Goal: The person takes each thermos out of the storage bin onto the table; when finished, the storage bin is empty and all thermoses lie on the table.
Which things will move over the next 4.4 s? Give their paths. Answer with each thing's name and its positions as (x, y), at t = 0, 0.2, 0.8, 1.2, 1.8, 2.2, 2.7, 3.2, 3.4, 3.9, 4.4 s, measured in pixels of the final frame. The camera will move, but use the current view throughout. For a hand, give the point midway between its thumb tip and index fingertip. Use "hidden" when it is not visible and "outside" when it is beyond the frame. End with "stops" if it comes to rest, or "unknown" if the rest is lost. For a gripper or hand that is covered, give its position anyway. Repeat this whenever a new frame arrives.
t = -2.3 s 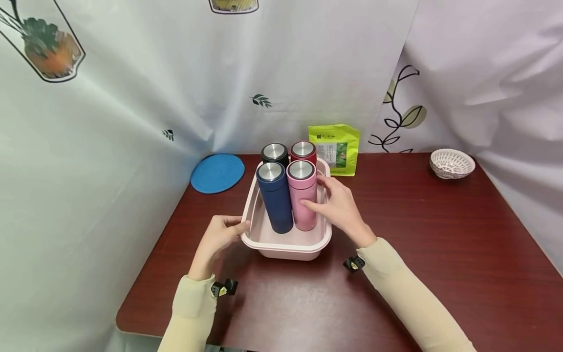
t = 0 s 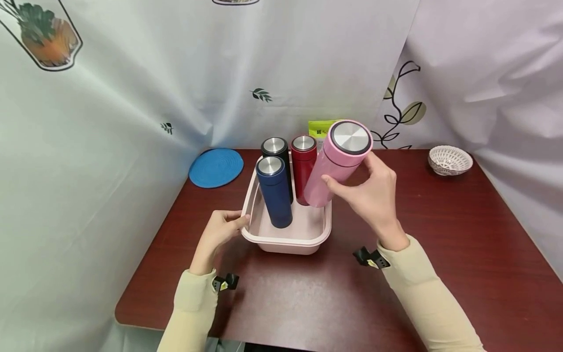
pink thermos: (334, 166) (342, 161) (362, 160) (360, 167) (365, 168) (366, 171) (363, 172) (357, 167) stops
right hand: (332, 162) (341, 158) (363, 158) (358, 164) (360, 163) (360, 165) (365, 163) (377, 160) (377, 160) (354, 166) (324, 167)

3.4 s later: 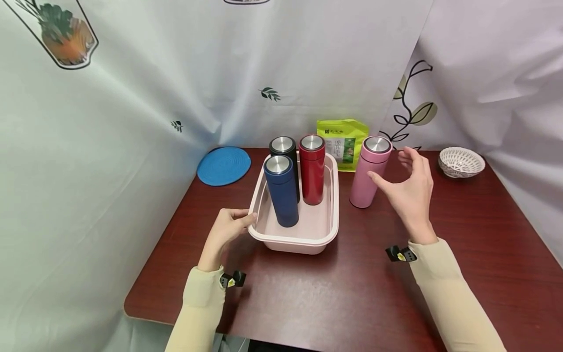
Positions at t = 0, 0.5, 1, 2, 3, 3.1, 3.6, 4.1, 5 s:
red thermos: (312, 170) (312, 170) (312, 170) (313, 170) (316, 168) (318, 165) (328, 158) (350, 160) (383, 177)
right hand: (386, 161) (363, 166) (332, 167) (307, 163) (312, 163) (314, 162) (326, 153) (350, 154) (386, 171)

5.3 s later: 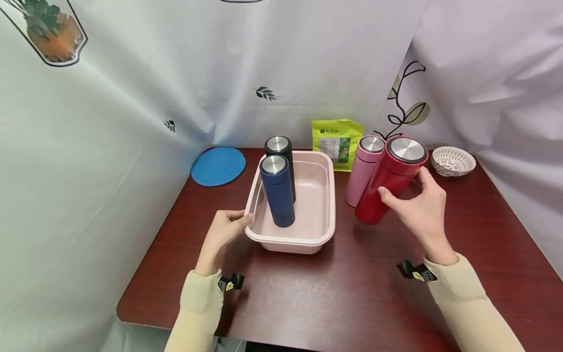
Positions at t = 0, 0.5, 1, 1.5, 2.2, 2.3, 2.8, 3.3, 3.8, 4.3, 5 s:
red thermos: (388, 181) (402, 182) (410, 181) stops
right hand: (391, 175) (406, 177) (413, 174) (410, 170) (412, 169) (413, 169) (420, 167) (424, 176) (406, 181) (380, 185) (347, 183)

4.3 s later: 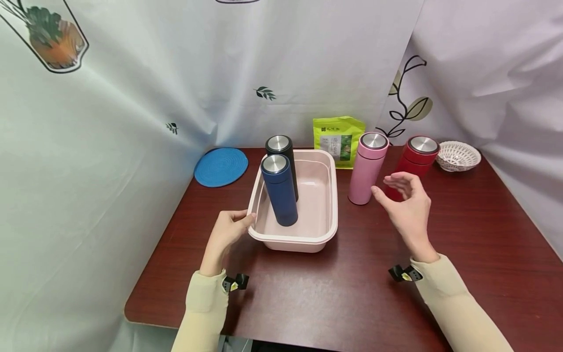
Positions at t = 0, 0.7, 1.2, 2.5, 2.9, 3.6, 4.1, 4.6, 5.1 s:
blue thermos: (281, 191) (281, 191) (281, 191) (281, 191) (281, 191) (281, 192) (287, 188) (295, 179) (312, 170)
right hand: (382, 182) (348, 181) (325, 176) (291, 182) (282, 184) (277, 192) (282, 188) (291, 180) (309, 173)

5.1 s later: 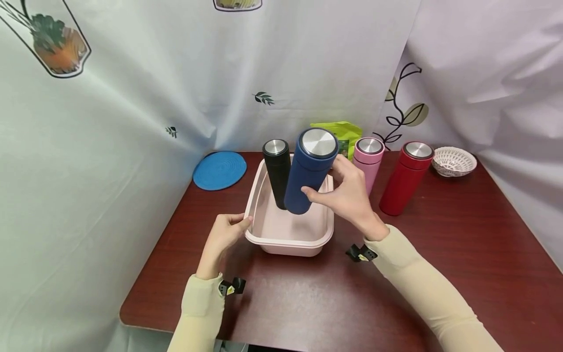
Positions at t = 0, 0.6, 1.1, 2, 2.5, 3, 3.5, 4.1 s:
blue thermos: (308, 173) (329, 169) (352, 167) (372, 185) (384, 194) (409, 203) (435, 200) (450, 190)
right hand: (305, 176) (330, 170) (352, 168) (374, 184) (387, 193) (413, 201) (438, 198) (454, 188)

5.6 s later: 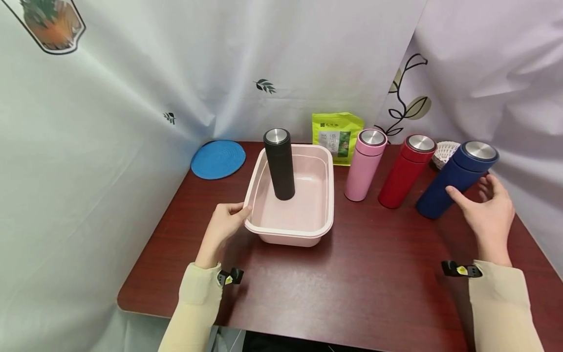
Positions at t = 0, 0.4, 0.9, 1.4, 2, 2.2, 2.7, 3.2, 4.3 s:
right hand: (471, 179) (471, 186) (452, 180) (419, 172) (379, 164) (367, 163) (343, 163) (324, 161) (292, 160)

